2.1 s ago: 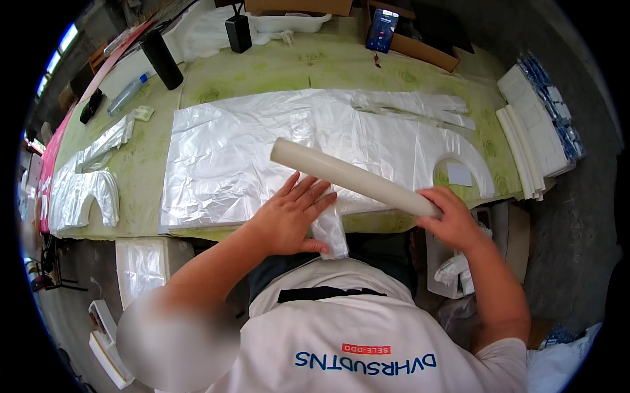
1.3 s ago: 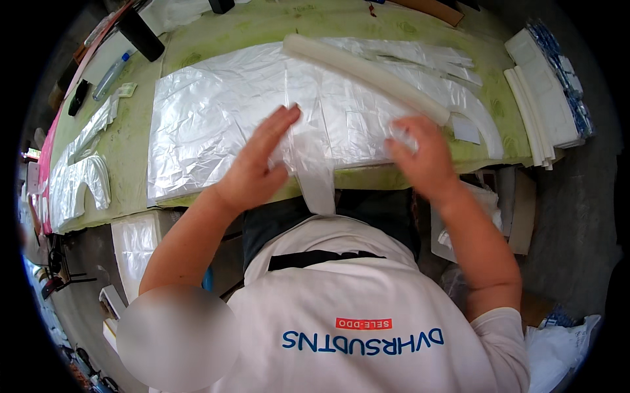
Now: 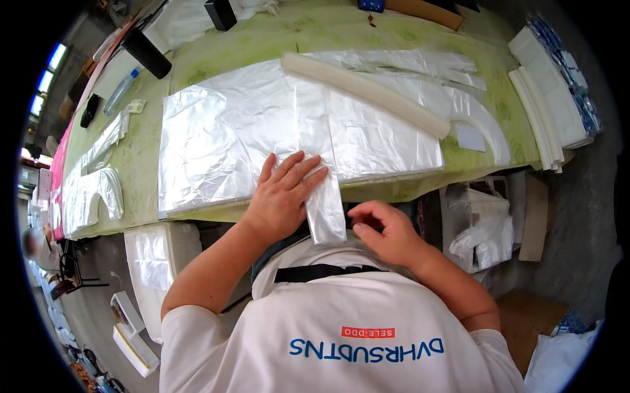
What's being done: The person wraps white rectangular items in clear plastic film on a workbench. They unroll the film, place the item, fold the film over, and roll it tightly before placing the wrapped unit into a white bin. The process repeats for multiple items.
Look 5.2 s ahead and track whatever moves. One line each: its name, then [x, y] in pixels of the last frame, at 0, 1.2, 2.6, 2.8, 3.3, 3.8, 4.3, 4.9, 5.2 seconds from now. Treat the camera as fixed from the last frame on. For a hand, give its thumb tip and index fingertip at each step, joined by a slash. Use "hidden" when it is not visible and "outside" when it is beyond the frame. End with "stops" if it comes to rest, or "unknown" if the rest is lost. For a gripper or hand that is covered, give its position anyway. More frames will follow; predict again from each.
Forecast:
thin translucent plastic sheet: [319, 169] [320, 147] [345, 154] [346, 153] [333, 214] [335, 217] [182, 244] [181, 294] [182, 298]
left hand: [300, 201]/[324, 171] [330, 192]/[328, 138] [350, 178]/[352, 136] [351, 194]/[353, 150] [326, 206]/[335, 195] [322, 233]/[317, 214] [176, 254]/[174, 245] [171, 290]/[172, 286] [175, 296]/[175, 290]
right hand: [356, 229]/[354, 215] [337, 168]/[340, 143] [357, 158]/[363, 128] [360, 159]/[363, 126] [356, 215]/[364, 181] [345, 211]/[347, 188] [339, 212]/[333, 193] [331, 215]/[323, 204] [331, 216]/[323, 204]

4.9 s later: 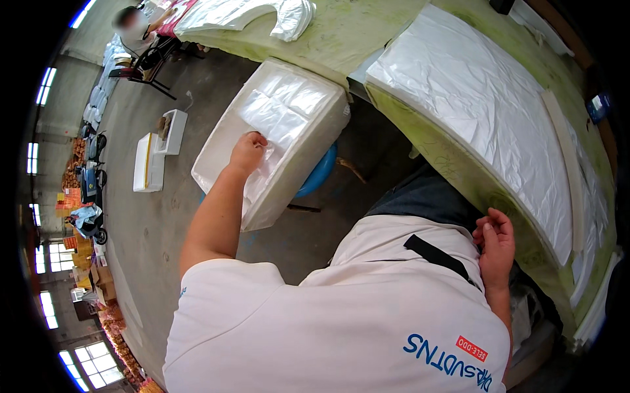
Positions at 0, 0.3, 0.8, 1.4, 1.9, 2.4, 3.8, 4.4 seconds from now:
white plastic tube: [569, 167] [569, 167] [569, 167] [569, 167] [569, 167] [566, 182] [542, 186] [542, 186]
thin translucent plastic sheet: [497, 123] [497, 123] [497, 123] [497, 123] [497, 123] [497, 123] [508, 165] [509, 165]
left hand: [257, 145]/[263, 143] [257, 153]/[260, 148] [257, 160]/[263, 146] [261, 164]/[264, 156] [219, 130]/[219, 123] [519, 196]/[538, 181] [552, 232]/[549, 226] [551, 241]/[552, 232]
right hand: [487, 225]/[488, 211] [486, 225]/[487, 211] [487, 226]/[487, 213] [488, 225]/[488, 213] [558, 254]/[571, 242] [561, 254]/[578, 244] [539, 278]/[551, 273] [537, 278]/[546, 276]

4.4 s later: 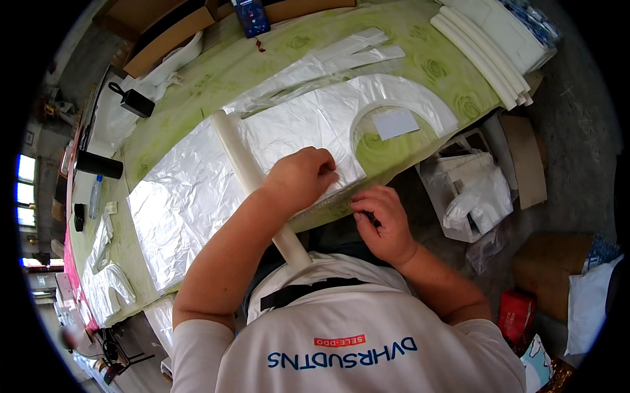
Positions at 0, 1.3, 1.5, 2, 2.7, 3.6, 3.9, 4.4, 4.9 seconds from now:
white plastic tube: [256, 191] [256, 191] [256, 191] [256, 191] [245, 194] [220, 208] stops
thin translucent plastic sheet: [283, 157] [290, 135] [297, 129] [265, 163] [267, 158] [241, 165] [245, 166] [244, 168] [236, 165]
left hand: [332, 176]/[328, 167] [328, 77]/[322, 77] [280, 78]/[279, 78] [167, 203]/[164, 200] [241, 201]/[224, 168] [235, 217]/[227, 188] [236, 217]/[228, 189] [234, 217]/[227, 188] [238, 224]/[231, 200]
right hand: [360, 215]/[358, 207] [346, 114]/[349, 83] [359, 103]/[371, 85] [384, 92]/[389, 87] [273, 248]/[257, 234] [247, 132]/[250, 109] [395, 58]/[415, 44] [247, 154]/[244, 125] [207, 232]/[190, 203]

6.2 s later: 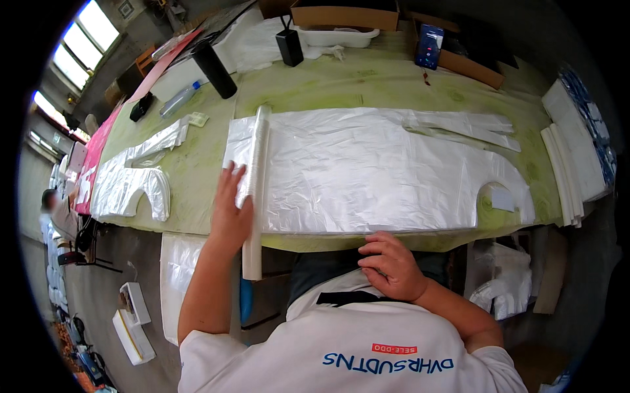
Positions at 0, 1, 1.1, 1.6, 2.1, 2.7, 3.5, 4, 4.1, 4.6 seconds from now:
white plastic tube: [255, 192] [216, 188] [211, 194] [318, 219] [333, 227] [365, 217] [395, 227] [398, 233] [399, 232] [392, 224]
thin translucent plastic sheet: [254, 169] [218, 171] [212, 176] [316, 196] [333, 206] [355, 190] [384, 208] [385, 212] [386, 213] [380, 205]
left hand: [265, 211]/[261, 180] [221, 223]/[199, 201] [217, 224]/[198, 205] [312, 234]/[313, 215] [344, 269]/[316, 236] [358, 256]/[353, 235] [357, 147]/[343, 141] [358, 156]/[338, 155] [358, 157]/[340, 157] [345, 143]/[342, 144]
right hand: [364, 271]/[363, 265] [372, 273]/[370, 267] [375, 270]/[373, 265] [347, 242]/[339, 235] [344, 248]/[344, 256] [380, 246]/[377, 234] [414, 269]/[412, 250] [414, 274]/[412, 255] [414, 275]/[412, 255] [410, 269]/[409, 250]

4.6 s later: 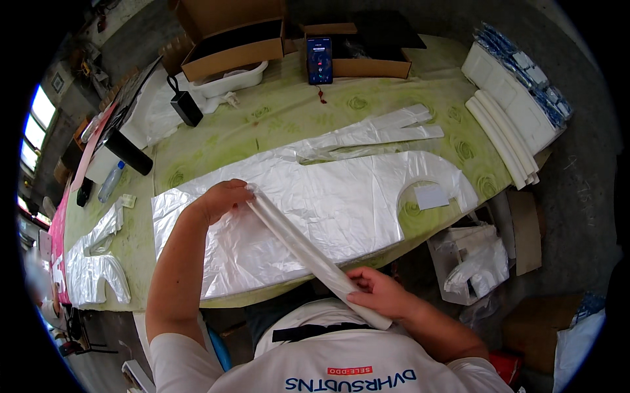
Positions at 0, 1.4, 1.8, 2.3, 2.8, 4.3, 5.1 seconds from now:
white plastic tube: [315, 260] [398, 298] [318, 236] [308, 212] [322, 181] stops
thin translucent plastic sheet: [298, 245] [283, 228] [294, 242] [298, 245] [292, 248] [318, 258] [313, 232]
left hand: [250, 194]/[251, 194] [286, 235]/[273, 196] [299, 296]/[314, 257] [300, 288]/[323, 266] [296, 299]/[321, 289] [304, 293]/[325, 261] [300, 249]/[289, 216]
right hand: [347, 298]/[343, 278] [449, 341]/[442, 318] [393, 254]/[386, 227] [373, 227]/[369, 203] [330, 267]/[314, 247] [338, 287]/[339, 265] [330, 238]/[334, 222]

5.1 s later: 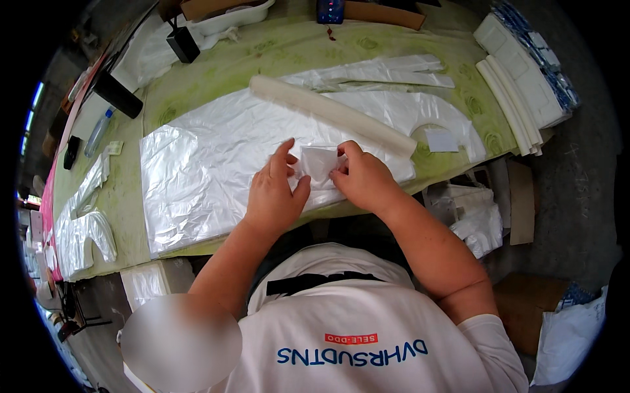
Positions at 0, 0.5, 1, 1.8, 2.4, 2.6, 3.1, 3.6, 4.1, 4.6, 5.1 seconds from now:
white plastic tube: [335, 113] [335, 113] [335, 113] [335, 113] [335, 113] [335, 113] [335, 113] [335, 113] [334, 156] [317, 175] [312, 175]
thin translucent plastic sheet: [319, 165] [323, 173] [326, 242] [305, 247] [163, 334] [174, 327] [180, 323] hidden hidden hidden hidden
thin translucent plastic sheet: [285, 152] [285, 152] [285, 152] [285, 152] [285, 152] [285, 152] [285, 152] [285, 152] [285, 152] [285, 152] [337, 151]
left hand: [304, 183]/[293, 146] [330, 209]/[328, 171] [314, 222]/[321, 219] [295, 255]/[296, 248] [157, 337]/[156, 332] [165, 329]/[165, 323] [174, 323]/[164, 316] [147, 337]/[140, 334] [262, 229]/[256, 198] [372, 185]/[376, 158] [367, 145]/[359, 142]
right hand: [337, 173]/[341, 157] [335, 169]/[334, 144] [333, 230]/[332, 210] [323, 236]/[321, 223] [319, 242]/[314, 237] [318, 243]/[312, 239] [312, 244]/[308, 239] [394, 160]/[391, 140] [358, 236]/[366, 197] [346, 262]/[352, 219] [389, 234]/[394, 210]

